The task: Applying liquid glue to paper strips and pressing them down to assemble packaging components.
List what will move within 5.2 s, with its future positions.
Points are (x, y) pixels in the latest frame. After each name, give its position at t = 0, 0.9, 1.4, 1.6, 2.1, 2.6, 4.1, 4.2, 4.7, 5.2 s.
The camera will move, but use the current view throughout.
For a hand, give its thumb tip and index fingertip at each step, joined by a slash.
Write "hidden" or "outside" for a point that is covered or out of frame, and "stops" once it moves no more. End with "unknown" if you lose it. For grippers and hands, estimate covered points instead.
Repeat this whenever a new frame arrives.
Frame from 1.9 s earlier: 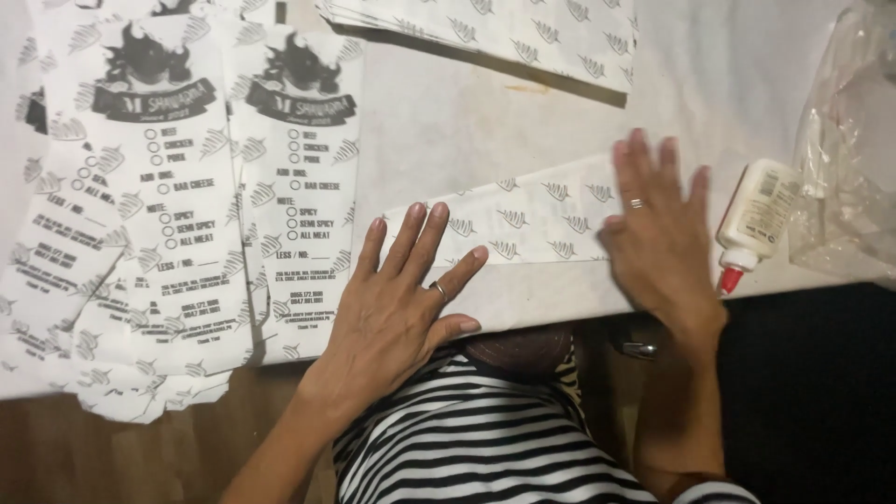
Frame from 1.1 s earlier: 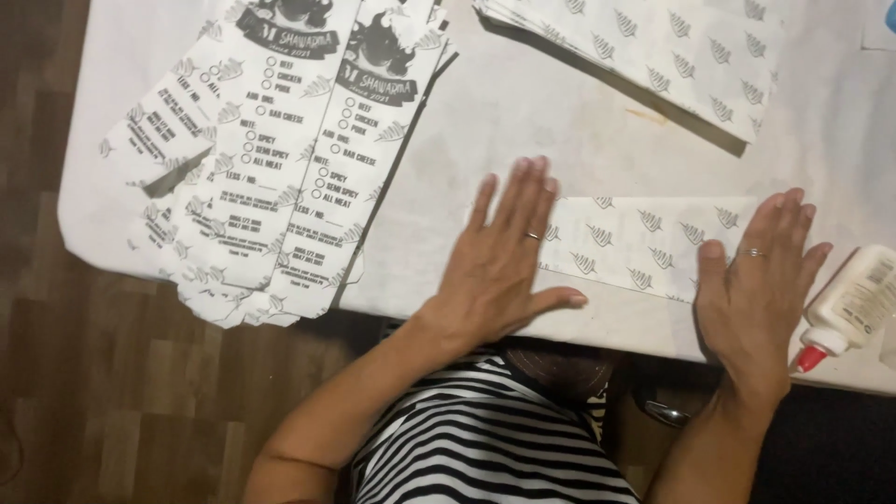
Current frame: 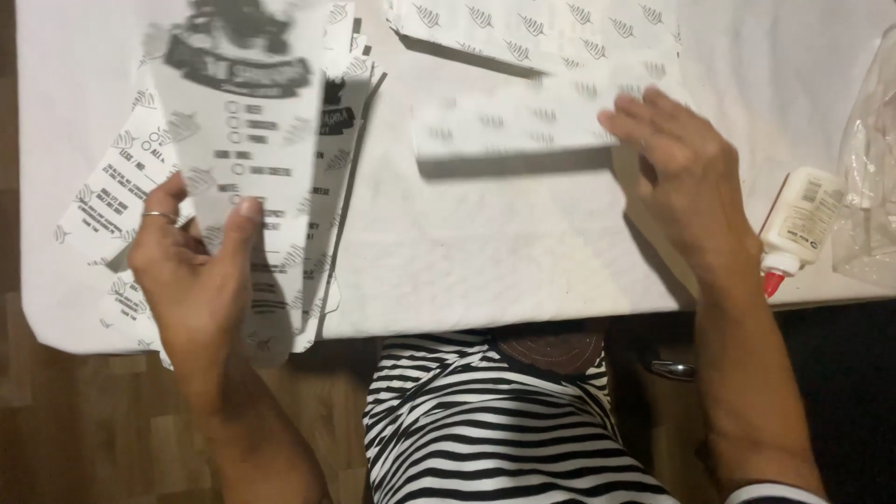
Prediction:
white glue bottle with red tip: (799, 223) (832, 214) (699, 196) (791, 196) (821, 189) (629, 203) (807, 233) stops
printed paper shawarma sleeve: (241, 147) (257, 179) stops
printed paper shawarma sleeve: (539, 119) (601, 166) (605, 163) (603, 161) (610, 163) (574, 168) (549, 179) (550, 180) (554, 176) (559, 180)
left hand: (254, 201)/(207, 167) (495, 214)/(511, 214) (506, 198)/(493, 200) (505, 193)/(493, 197) (503, 187)/(489, 196) (491, 173)/(486, 189) (443, 227)/(451, 221) (440, 224)/(451, 219) (436, 224)/(486, 212) (494, 216)/(503, 213)
right hand: (621, 145)/(601, 118) (820, 225)/(850, 206) (673, 217)/(724, 196) (778, 196)/(839, 202) (802, 192)/(876, 194) (625, 214)/(674, 198) (637, 211)/(635, 210) (637, 209)/(636, 208) (584, 212)/(583, 198) (592, 219)/(625, 113)

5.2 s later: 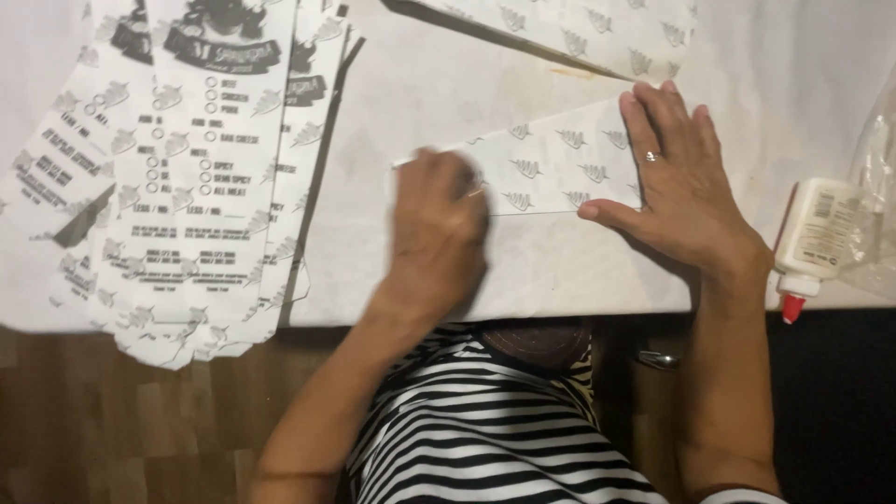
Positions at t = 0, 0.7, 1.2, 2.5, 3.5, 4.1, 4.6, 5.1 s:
white glue bottle with red tip: (816, 237) (816, 237) (816, 237) outside outside (534, 54) outside outside
printed paper shawarma sleeve: (546, 168) (538, 173) (521, 285) (225, 159) stops
printed paper shawarma sleeve: (567, 25) (567, 25) (532, 6) outside outside outside (535, 2) (546, 13)
left hand: (475, 204)/(484, 202) (539, 266)/(463, 153) (481, 304)/(507, 263) (471, 82)/(468, 80) (441, 46)/(427, 72) (426, 31)/(422, 66) (451, 96)/(464, 76) (463, 93)/(484, 91)
right hand: (581, 211)/(625, 96) (616, 127)/(632, 91) (633, 75)/(606, 27) outside outside (522, 58)/(557, 13) outside outside

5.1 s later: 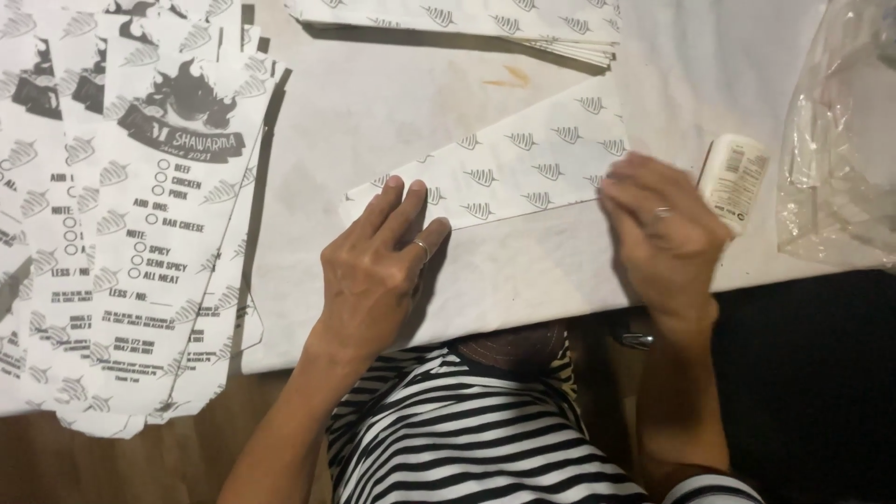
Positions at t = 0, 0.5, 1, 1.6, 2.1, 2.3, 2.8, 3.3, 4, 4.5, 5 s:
white glue bottle with red tip: (731, 182) (731, 182) (731, 182) (731, 182) (731, 182) (731, 182) (731, 191) (620, 204) (763, 182) (562, 213) (418, 241)
printed paper shawarma sleeve: (504, 168) (498, 169) (497, 172) (487, 190) (252, 192) (166, 197) (185, 229) stops
printed paper shawarma sleeve: (476, 14) (476, 14) (476, 14) (476, 14) (448, 56) (477, 182) (488, 189) (508, 175) (518, 168) (495, 163) (472, 146)
left hand: (422, 223)/(441, 226) (453, 244)/(455, 219) (400, 294)/(393, 234) (525, 340)/(488, 223) (189, 254)/(131, 222) (127, 240)/(46, 219) (422, 227)/(426, 196) (414, 203)/(400, 200) (404, 187)/(395, 192) (391, 173)/(393, 187) (389, 190)/(395, 198)
right hand: (610, 188)/(612, 180) (572, 188)/(565, 182) (583, 237)/(628, 161) (590, 119)/(608, 88) (518, 88)/(500, 66) (542, 211)/(530, 163) (720, 190)/(749, 164) (614, 208)/(661, 188) (747, 172)/(807, 189) (568, 209)/(607, 190) (474, 220)/(509, 183)

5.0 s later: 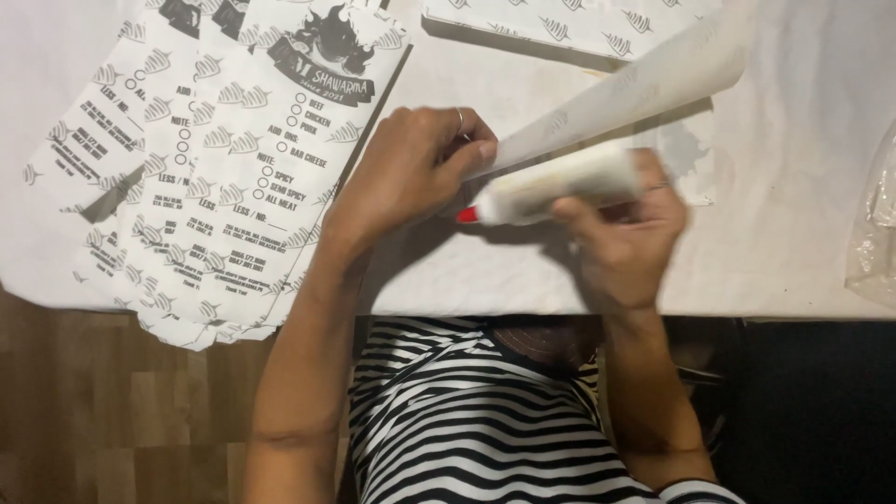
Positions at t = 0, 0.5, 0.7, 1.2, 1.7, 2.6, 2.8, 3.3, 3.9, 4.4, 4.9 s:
white glue bottle with red tip: (557, 189) (820, 209) (889, 198) (889, 198) (889, 198) outside outside (859, 163) outside (711, 169) (721, 135)
printed paper shawarma sleeve: (595, 119) (593, 165) (592, 160) (590, 161) (477, 199) (349, 165) stops
printed paper shawarma sleeve: (567, 21) (567, 21) (567, 21) (567, 21) (561, 25) (639, 161) (644, 162) (637, 160) (637, 155) (625, 149) (638, 145)
left hand: (491, 155)/(490, 165) (508, 238)/(521, 200) (514, 235)/(527, 205) (567, 284)/(549, 192) (391, 227)/(378, 182) (586, 211)/(580, 187) (569, 215)/(571, 200) (553, 167)/(541, 172) (554, 164)/(537, 169) (544, 149)/(535, 157) (550, 173)/(553, 178)
right hand: (568, 196)/(607, 168) (843, 195)/outside (597, 249)/(638, 183) (721, 199)/(758, 161) (624, 70)/(620, 26) (845, 228)/(873, 222) (870, 242)/outside (725, 211)/(784, 198) (830, 191)/(894, 204) (618, 217)/(674, 194) (671, 185)/(688, 158)

